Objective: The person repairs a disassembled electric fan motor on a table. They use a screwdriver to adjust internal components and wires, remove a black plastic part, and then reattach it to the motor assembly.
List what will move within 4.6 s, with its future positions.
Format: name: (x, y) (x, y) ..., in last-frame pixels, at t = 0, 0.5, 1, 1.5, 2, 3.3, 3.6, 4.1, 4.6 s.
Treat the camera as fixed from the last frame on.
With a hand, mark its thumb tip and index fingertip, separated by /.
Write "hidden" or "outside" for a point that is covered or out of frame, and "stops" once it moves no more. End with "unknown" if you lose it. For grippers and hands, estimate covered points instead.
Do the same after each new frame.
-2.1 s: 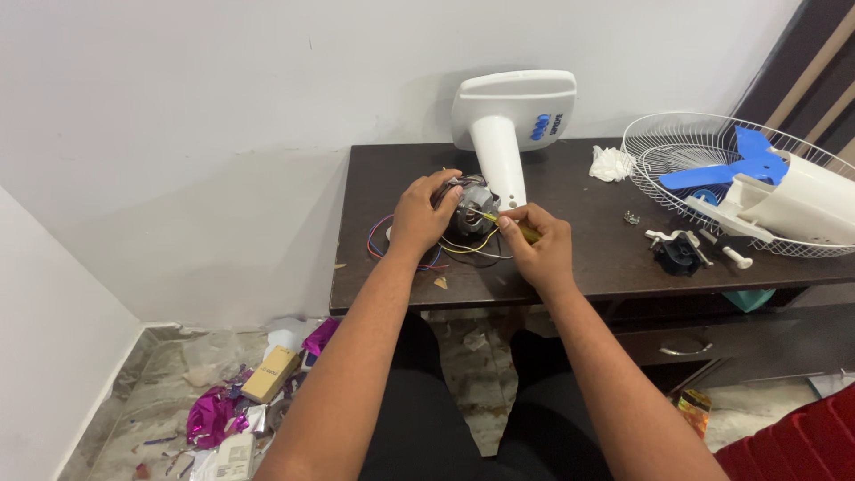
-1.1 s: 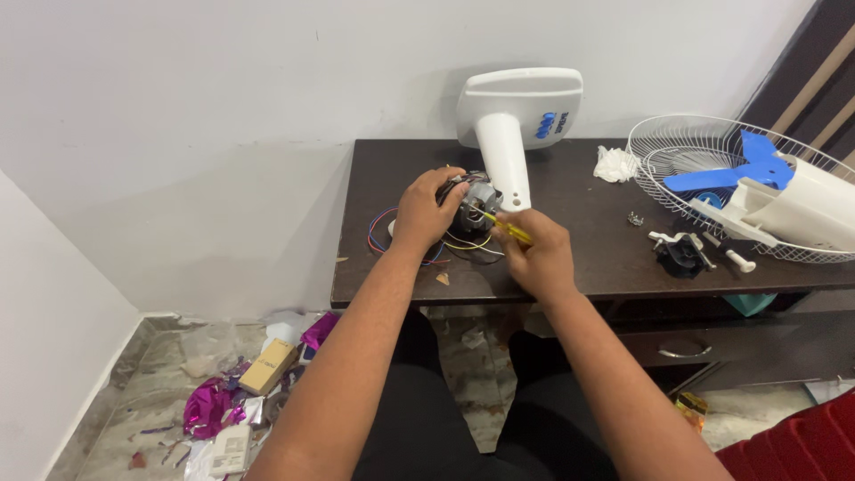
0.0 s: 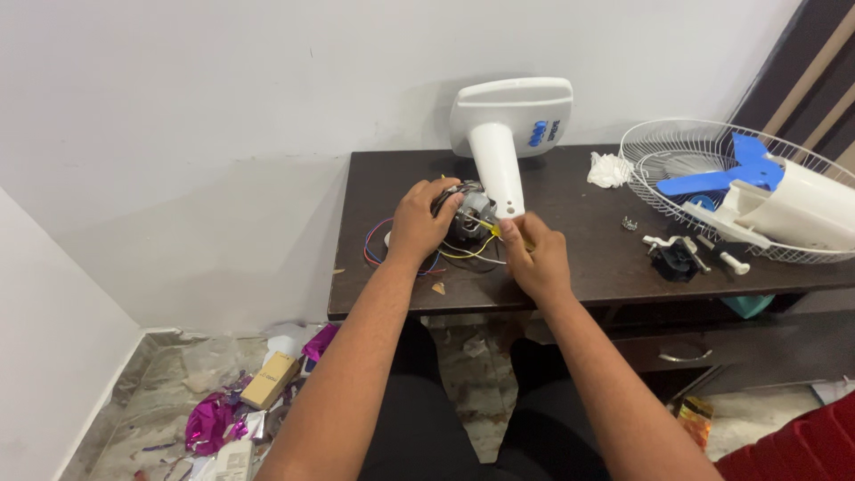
left hand: (459, 197)/(457, 183) (460, 198)/(456, 182) (430, 206)/(434, 162) (436, 216)/(442, 196) (461, 222)/(442, 201) stops

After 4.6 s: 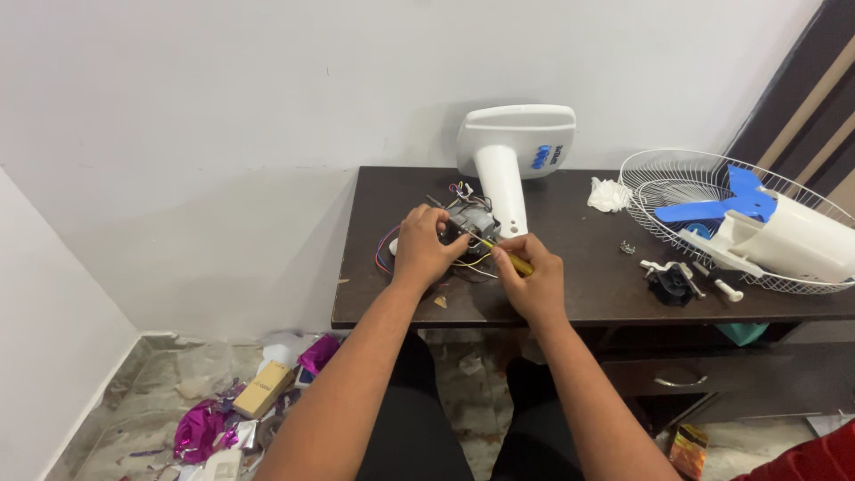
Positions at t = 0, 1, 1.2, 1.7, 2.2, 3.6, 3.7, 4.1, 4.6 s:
yellow-handled screwdriver: (500, 253) (528, 247) (532, 244) (542, 235) stops
left hand: (466, 238)/(446, 224) (471, 238)/(446, 226) (465, 236)/(447, 223) (445, 233)/(449, 223) stops
right hand: (498, 250)/(501, 249) (511, 241)/(519, 236) (475, 236)/(480, 228) (475, 234)/(480, 229) (479, 236)/(480, 224) (473, 235)/(481, 229) (473, 233)/(483, 230) (476, 234)/(485, 227) (478, 228)/(490, 229)

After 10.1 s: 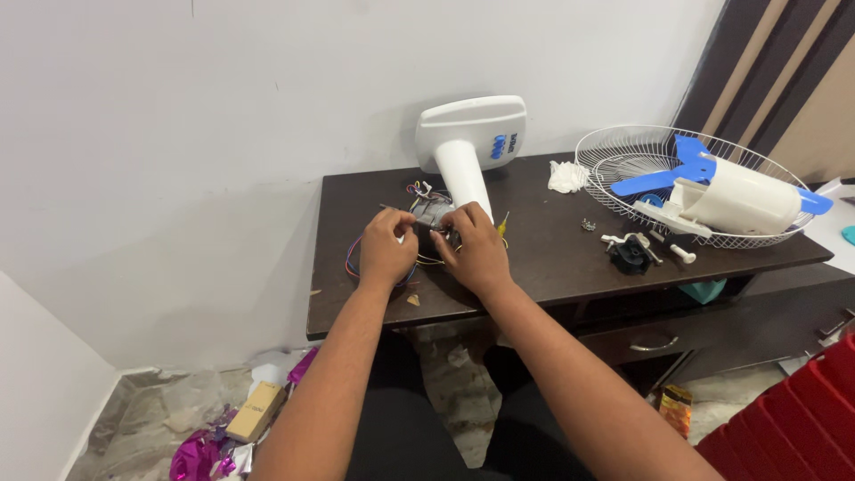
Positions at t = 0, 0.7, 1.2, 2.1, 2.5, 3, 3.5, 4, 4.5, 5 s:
left hand: (408, 227)/(412, 222) (408, 232)/(408, 215) (418, 225)/(410, 214) (425, 224)/(411, 215) stops
right hand: (437, 235)/(448, 226) (441, 236)/(448, 227) (439, 232)/(445, 227) (439, 235)/(449, 231) (439, 230)/(450, 228) (435, 231)/(447, 229) (437, 232)/(447, 230) (444, 233)/(451, 230) (463, 227)/(467, 228) (567, 248)/(573, 249)

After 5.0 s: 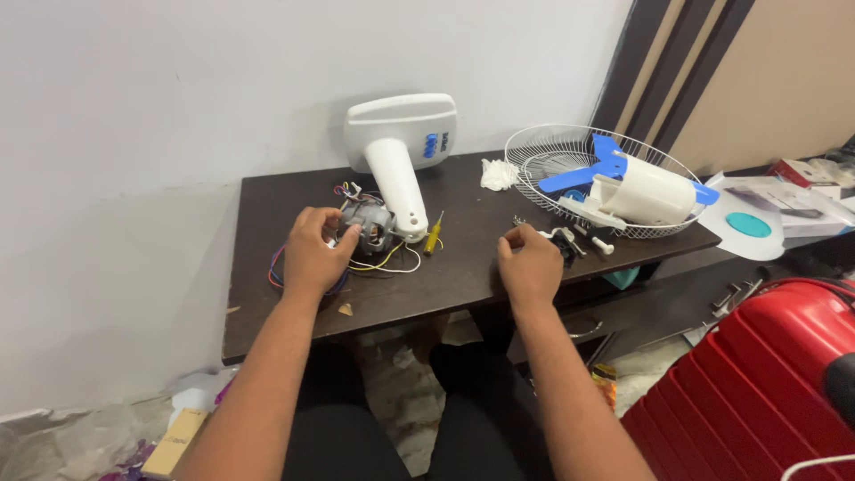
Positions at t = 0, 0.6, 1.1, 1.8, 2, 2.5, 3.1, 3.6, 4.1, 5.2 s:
yellow-handled screwdriver: (433, 235) (433, 235) (433, 235) (433, 235) (433, 235) (427, 235) (450, 194) (408, 217) stops
left hand: (358, 228)/(341, 218) (351, 236)/(335, 230) (354, 224)/(337, 216) (361, 226)/(343, 214) (361, 226)/(339, 207) (394, 225)/(362, 172) (374, 201)/(345, 197) (365, 197)/(357, 187) (363, 203)/(359, 203) (356, 198)/(353, 197)
right hand: (501, 241)/(507, 241) (583, 430)/(564, 330) (578, 311)/(584, 237) (634, 304)/(652, 235) (504, 238)/(515, 194) (408, 248)/(430, 224) (443, 208)/(453, 200) (405, 206)/(407, 210) (406, 209)/(408, 217) (397, 212)/(402, 217)

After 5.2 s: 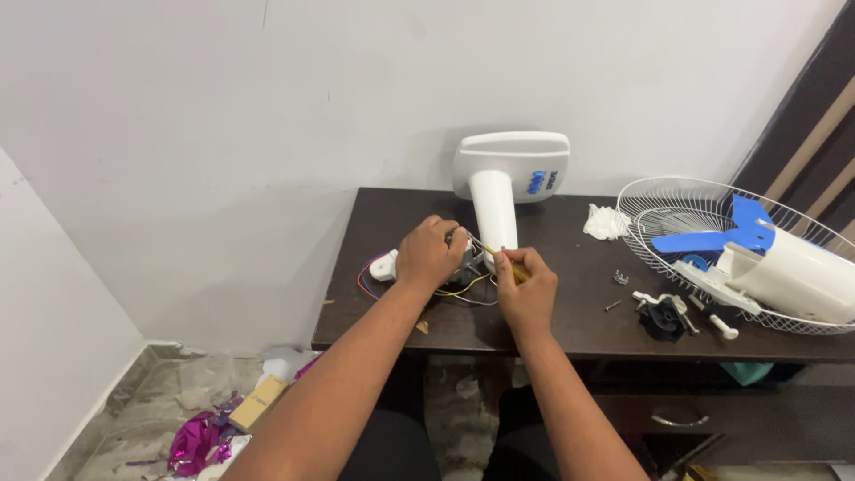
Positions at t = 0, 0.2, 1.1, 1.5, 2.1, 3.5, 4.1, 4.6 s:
left hand: (462, 229)/(458, 225) (479, 242)/(455, 230) (479, 261)/(456, 226) stops
right hand: (499, 251)/(503, 256) (497, 252)/(504, 258) (504, 257)/(502, 258) (495, 272)/(494, 258) (499, 263)/(506, 261) (494, 272)/(496, 264) (507, 262)/(508, 274) (502, 271)/(504, 269)

